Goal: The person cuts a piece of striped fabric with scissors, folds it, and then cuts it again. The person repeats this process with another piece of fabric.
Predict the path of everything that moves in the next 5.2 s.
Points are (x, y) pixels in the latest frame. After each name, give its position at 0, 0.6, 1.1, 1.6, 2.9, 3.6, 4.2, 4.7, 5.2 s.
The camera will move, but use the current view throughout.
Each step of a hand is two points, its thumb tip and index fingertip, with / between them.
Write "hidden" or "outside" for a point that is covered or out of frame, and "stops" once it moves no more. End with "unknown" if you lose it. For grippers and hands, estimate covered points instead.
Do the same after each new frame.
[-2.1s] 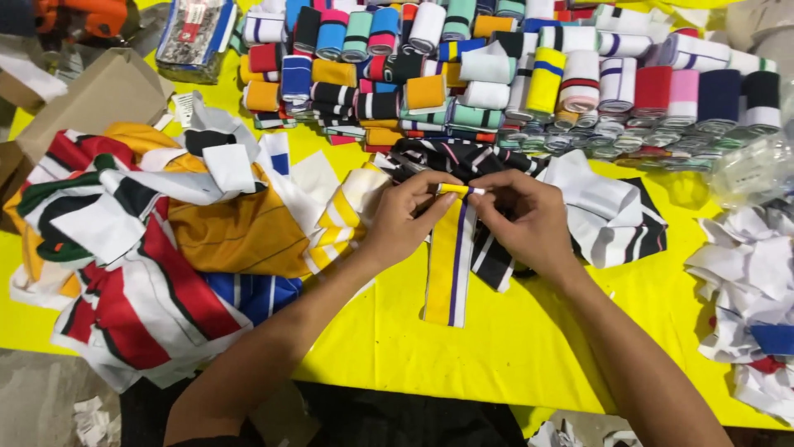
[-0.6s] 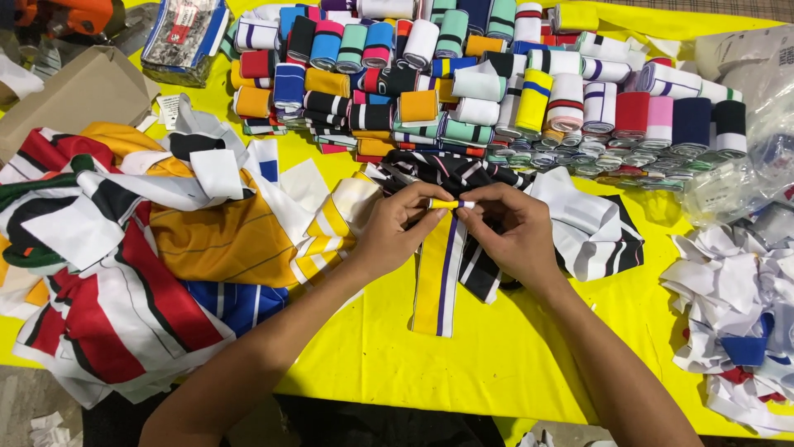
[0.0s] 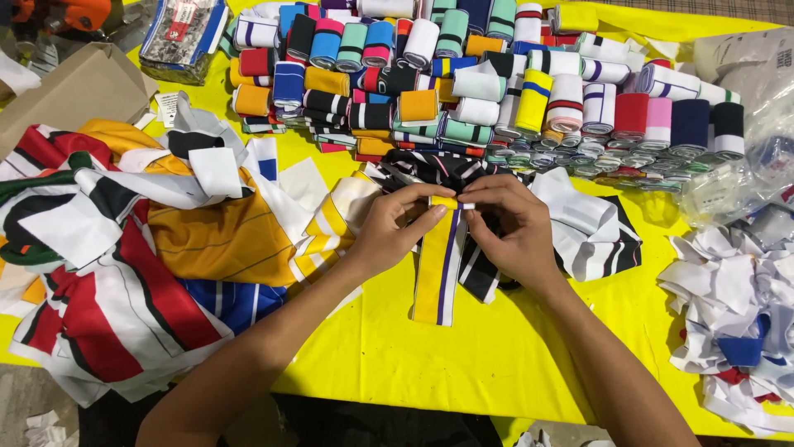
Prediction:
yellow fabric strip with purple stripe: (439, 257) (438, 254) (437, 248) (436, 243) (437, 233) (436, 227) (438, 224) stops

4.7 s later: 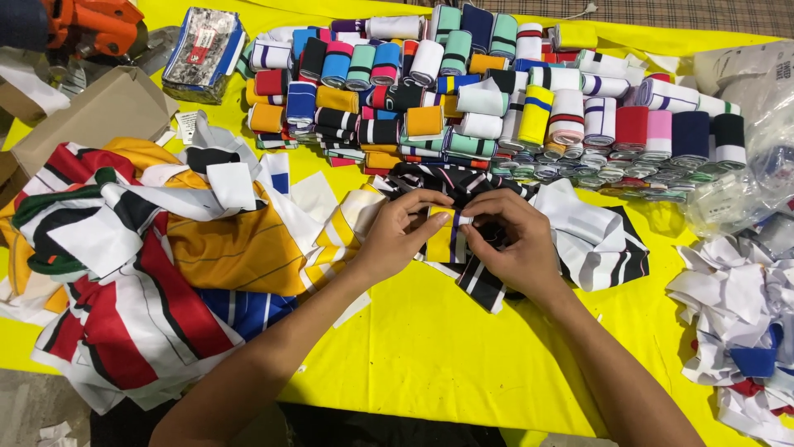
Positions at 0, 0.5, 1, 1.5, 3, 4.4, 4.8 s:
yellow fabric strip with purple stripe: (445, 232) (449, 231) (447, 223) (447, 220) (455, 211) hidden hidden
left hand: (447, 217)/(450, 200) (450, 217)/(452, 196) (449, 221)/(452, 201) (448, 223)/(451, 201) (449, 223)/(442, 193) (327, 145)/(315, 124) (325, 152)/(321, 127)
right hand: (463, 222)/(464, 206) (468, 222)/(467, 208) (464, 226)/(466, 209) (467, 223)/(468, 203) (468, 219)/(468, 199) (332, 124)/(333, 105) (332, 123)/(339, 120)

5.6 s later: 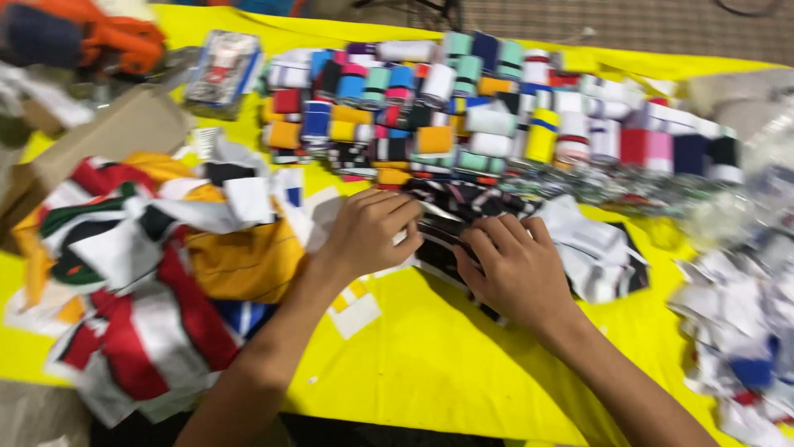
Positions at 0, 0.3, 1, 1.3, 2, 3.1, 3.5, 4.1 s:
yellow and white striped fabric: (354, 298) (354, 298) (354, 298) (354, 298) (354, 298) (354, 298) (358, 283) (485, 250)
black fabric with white stripes: (449, 242) (449, 242) (474, 256) (478, 254) (484, 266) (466, 270) stops
large black-handled scissors: (444, 223) (444, 223) (444, 223) (444, 223) (444, 223) (504, 250) (497, 247) hidden
left hand: (414, 224)/(420, 218) (423, 266)/(408, 243) (432, 222)/(422, 244) (433, 208)/(426, 230) (431, 245)/(419, 254) (430, 213)/(425, 209) (404, 252)/(408, 234) (485, 279)/(474, 278)
right hand: (462, 250)/(467, 244) (492, 273)/(501, 255) (506, 260)/(517, 262) (507, 271)/(521, 283) (570, 263)/(550, 299) (502, 268)/(523, 243) (497, 263)/(514, 245) (524, 253)/(518, 253)

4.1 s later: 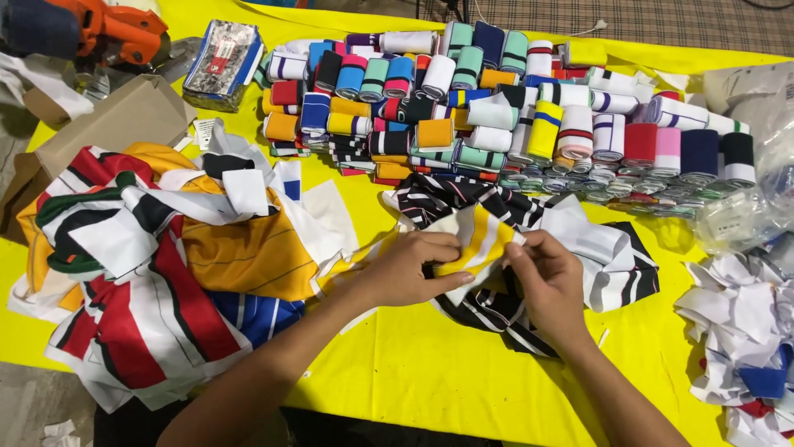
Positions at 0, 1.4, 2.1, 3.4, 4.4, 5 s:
yellow and white striped fabric: (469, 243) (467, 268) (430, 232) (442, 259) (362, 276) (443, 276)
black fabric with white stripes: (484, 292) (484, 292) (484, 292) (484, 292) (479, 233) (486, 268)
large black-handled scissors: hidden (468, 223) (489, 239) (453, 225) (532, 215) (561, 222)
left hand: (471, 274)/(460, 273) (468, 304)/(460, 268) (441, 223)/(443, 195) (440, 208)/(444, 235) (498, 295)/(502, 281) (467, 273)/(484, 258)
right hand: (512, 246)/(506, 246) (490, 278)/(520, 201) (492, 264)/(500, 235) (479, 282)/(502, 243) (494, 268)/(528, 242) (528, 273)/(536, 259)

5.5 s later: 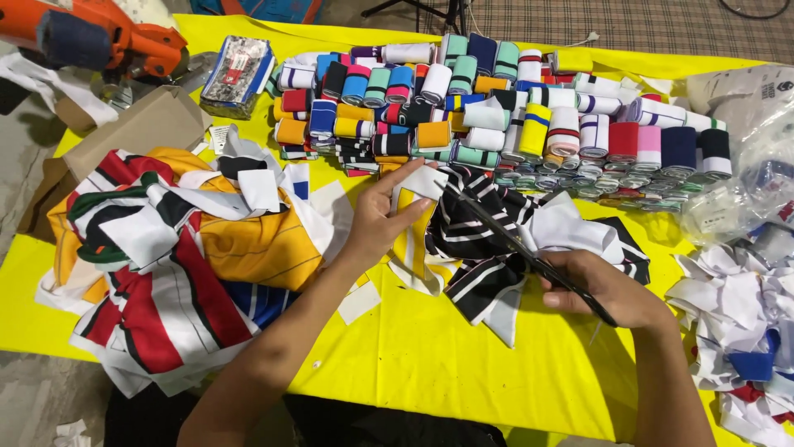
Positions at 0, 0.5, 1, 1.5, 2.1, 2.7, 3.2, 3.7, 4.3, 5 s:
yellow and white striped fabric: (416, 230) (429, 238) (433, 245) stops
left hand: (429, 202)/(423, 161) (445, 224)/(440, 173) (452, 229)/(450, 181) (454, 231)/(450, 182) (455, 232)/(449, 183) (455, 233)/(450, 183) (454, 234)/(450, 184) (457, 233)/(452, 182) (456, 232)/(451, 181) (446, 220)/(448, 198)

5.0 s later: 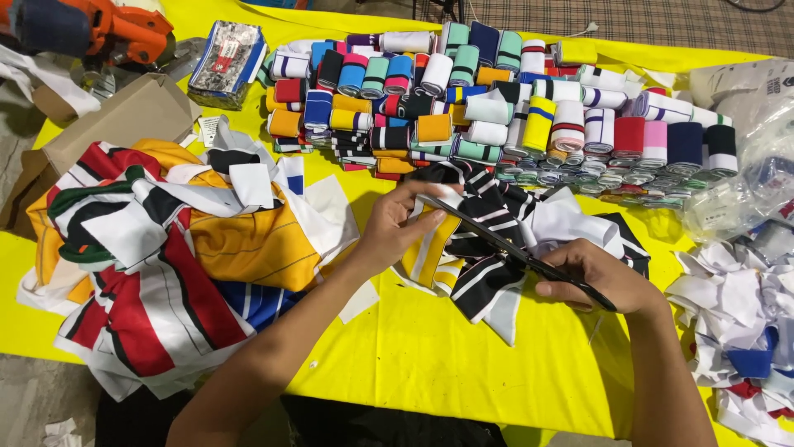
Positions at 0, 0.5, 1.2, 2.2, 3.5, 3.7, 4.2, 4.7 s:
large black-handled scissors: (520, 256) (522, 258) (519, 260) (512, 257) (507, 250) (509, 249) (490, 250) (502, 254)
left hand: (445, 216)/(447, 194) (447, 220)/(446, 191) (451, 226)/(452, 195) (451, 225)/(451, 194) (468, 230)/(466, 189) (469, 226)/(464, 189) (462, 224)/(463, 185) (466, 220)/(465, 194)
right hand: (535, 290)/(553, 298) (540, 294)/(560, 302) (536, 295)/(553, 303) (529, 292)/(547, 303) (519, 288)/(534, 295) (522, 285)/(537, 293) (505, 296)/(528, 302) (531, 292)/(538, 305)

